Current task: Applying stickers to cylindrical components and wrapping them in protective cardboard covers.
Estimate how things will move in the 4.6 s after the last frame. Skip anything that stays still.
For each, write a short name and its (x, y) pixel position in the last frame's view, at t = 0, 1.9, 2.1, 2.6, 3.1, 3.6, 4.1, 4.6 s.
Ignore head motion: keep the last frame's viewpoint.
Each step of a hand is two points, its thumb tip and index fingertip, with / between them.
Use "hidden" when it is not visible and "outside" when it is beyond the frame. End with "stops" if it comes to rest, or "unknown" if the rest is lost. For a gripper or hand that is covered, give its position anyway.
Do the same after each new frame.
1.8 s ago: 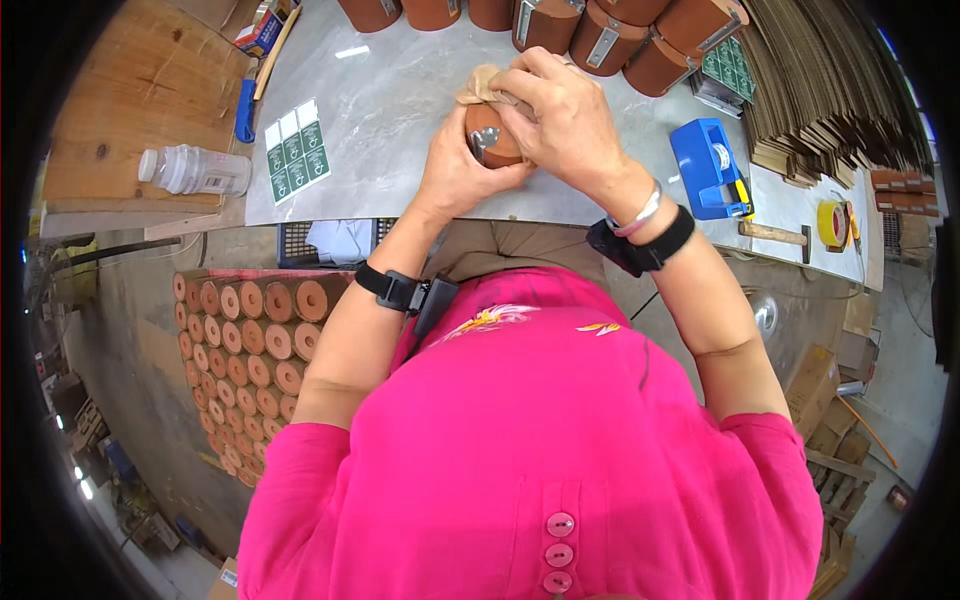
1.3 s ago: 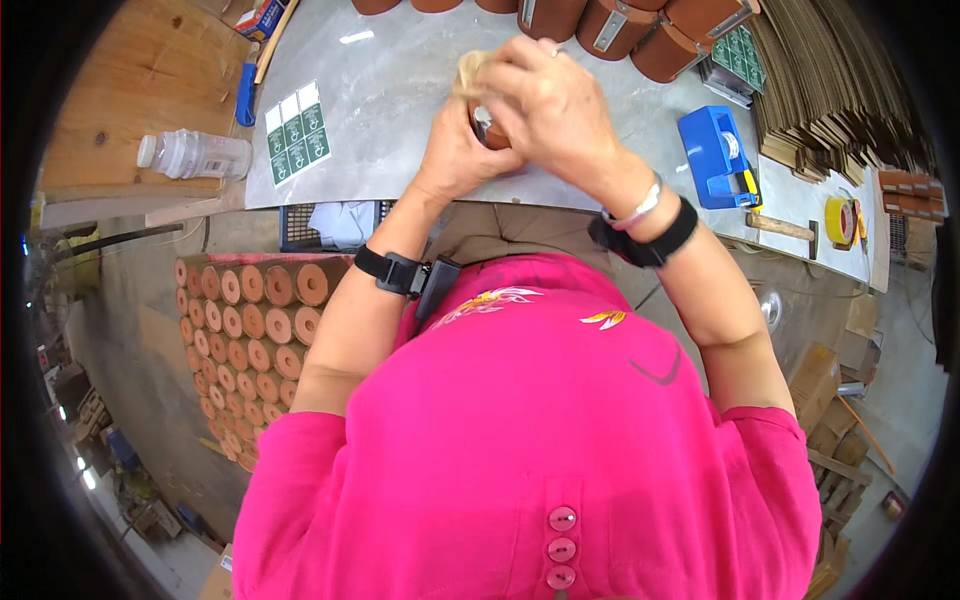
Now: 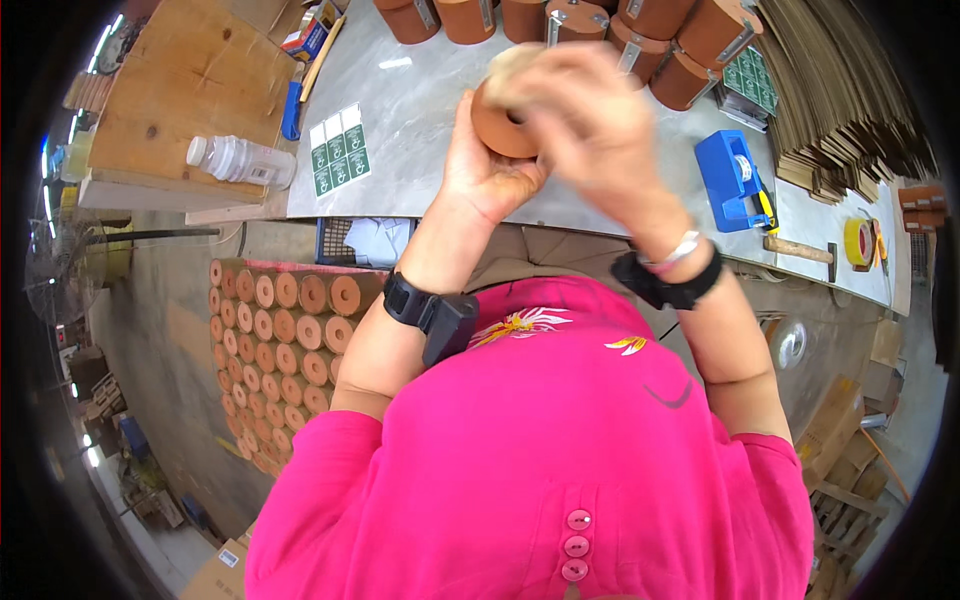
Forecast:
reddish-brown cylinder with metal strips: (506, 120) (546, 130) (534, 139) (483, 135) (491, 135) (540, 118) (539, 131) (518, 130)
crumpled tan cloth: (511, 67) (635, 139) stops
left hand: (460, 87)/(514, 78) (477, 90)/(525, 96) (482, 91)/(546, 96) (420, 101)/(513, 98) (438, 108)/(527, 108) (447, 89)/(509, 88) (473, 99)/(532, 106) (452, 103)/(507, 102)
right hand: (544, 113)/(534, 93) (539, 164)/(557, 114) (541, 168)/(554, 113) (527, 202)/(551, 110) (534, 201)/(559, 107) (523, 173)/(565, 97) (543, 169)/(562, 106) (537, 172)/(561, 103)

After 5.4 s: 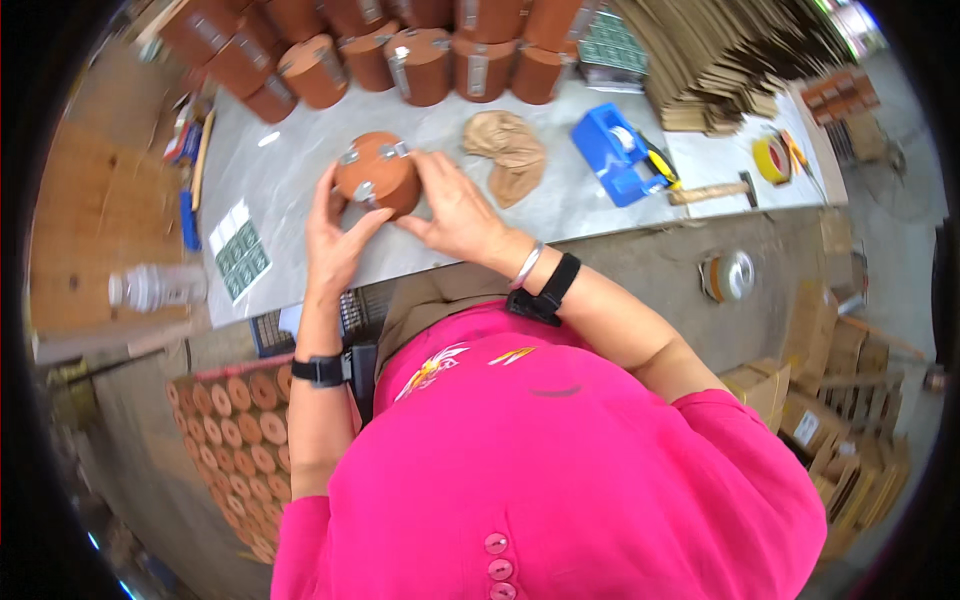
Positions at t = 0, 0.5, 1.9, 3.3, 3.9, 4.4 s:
sheet of green stickers: (238, 252) (238, 252) (286, 240) (272, 288) (230, 248) (229, 253)
green sticker: hidden hidden (287, 223) (298, 276) (302, 202) (290, 252)
left hand: (388, 211)/(343, 160) (293, 240)/(274, 223) (249, 313)/(246, 284) (286, 295)/(277, 278) (242, 249)/(213, 253) (286, 251)/(297, 261)
right hand: (407, 213)/(421, 148) (675, 122)/(678, 108) (312, 248)/(315, 255) (302, 272)/(299, 271) (320, 202)/(313, 201) (318, 267)/(313, 256)

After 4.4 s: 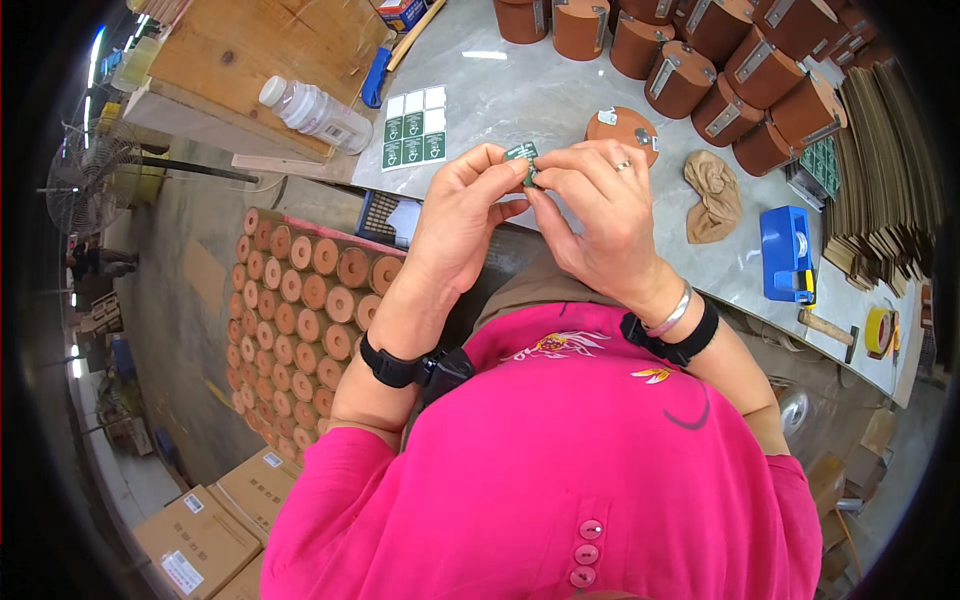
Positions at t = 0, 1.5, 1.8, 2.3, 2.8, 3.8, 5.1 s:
reddish-brown cylinder with metal strips: (621, 138) (617, 164) (617, 165) (617, 168) (617, 168) (617, 165) (572, 173)
green sticker: (523, 162) (638, 176) (631, 172) (632, 170) (632, 170) (635, 169) (549, 168)
left hand: (517, 158)/(521, 174) (580, 115)/(629, 134) unknown
right hand: (542, 192)/(551, 180) (650, 166)/(647, 176) (644, 161)/(642, 173) (644, 159)/(642, 174) (644, 160)/(645, 176) (643, 164)/(651, 180) (629, 205)/(622, 190)

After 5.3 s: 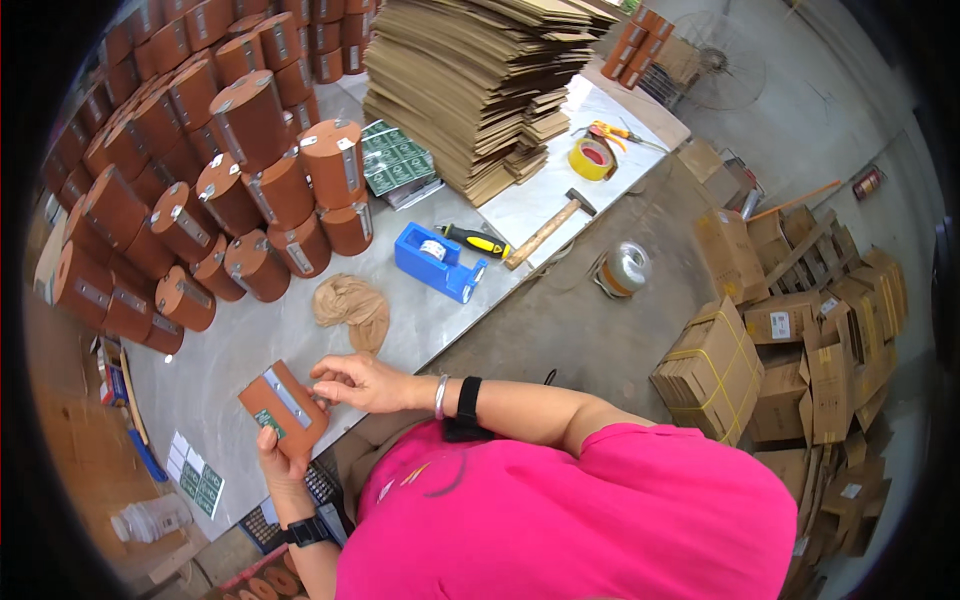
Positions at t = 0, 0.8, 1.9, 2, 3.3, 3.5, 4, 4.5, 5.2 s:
reddish-brown cylinder with metal strips: (283, 408) (278, 407) (310, 373) (306, 376) (283, 406) (284, 402) (283, 400) (284, 401) (276, 430)
green sticker: (270, 424) (263, 423) (301, 374) (299, 376) (268, 419) (269, 415) (268, 412) (269, 411) (267, 449)
brown cardboard strip: hidden hidden hidden hidden outside outside outside outside (318, 160)
left hand: (265, 431)/(288, 386) (258, 427)/(278, 384) (301, 386)/(315, 352) (298, 390)/(312, 358) (265, 425)/(282, 381) (265, 419)/(284, 376) (262, 415)/(285, 375) (264, 416)/(284, 376) (262, 456)/(274, 390)
right hand: (319, 388)/(314, 378) (315, 389)/(313, 382) (358, 349)/(348, 349) (353, 352)/(344, 351) (444, 154)/(452, 116) outside (511, 11)/(563, 7) (506, 16)/outside (403, 226)/(399, 124)

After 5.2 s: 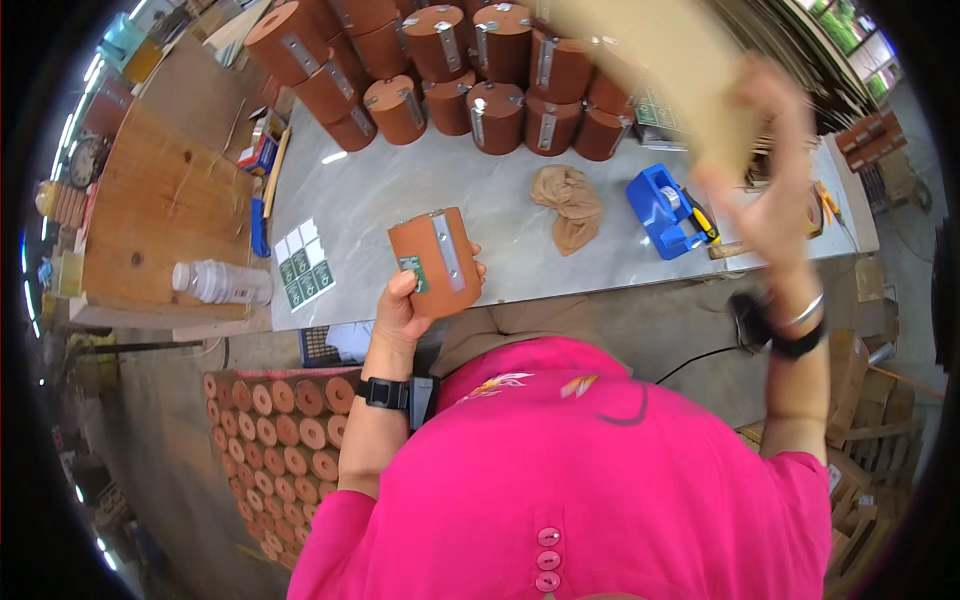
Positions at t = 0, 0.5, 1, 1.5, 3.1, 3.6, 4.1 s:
reddish-brown cylinder with metal strips: (435, 262) (404, 270) (442, 237) (454, 231) (487, 213) (487, 236) (470, 234)
green sticker: (413, 273) (391, 273) (459, 256) (471, 254) hidden hidden hidden
brown cardboard strip: (667, 63) (446, 234) (454, 258) (456, 258) (441, 240) stops
left hand: (408, 276)/(453, 227) (389, 270)/(415, 246) (460, 264)/(427, 216) (467, 264)/(433, 206) (496, 253)/(466, 201) (492, 269)/(465, 217) (475, 263)/(445, 213)
right hand: (701, 164)/(739, 86) (518, 315)/(497, 262) (522, 303)/(497, 270) (523, 306)/(498, 273) (540, 286)/(511, 255) (532, 302)/(509, 269) (521, 302)/(495, 267)

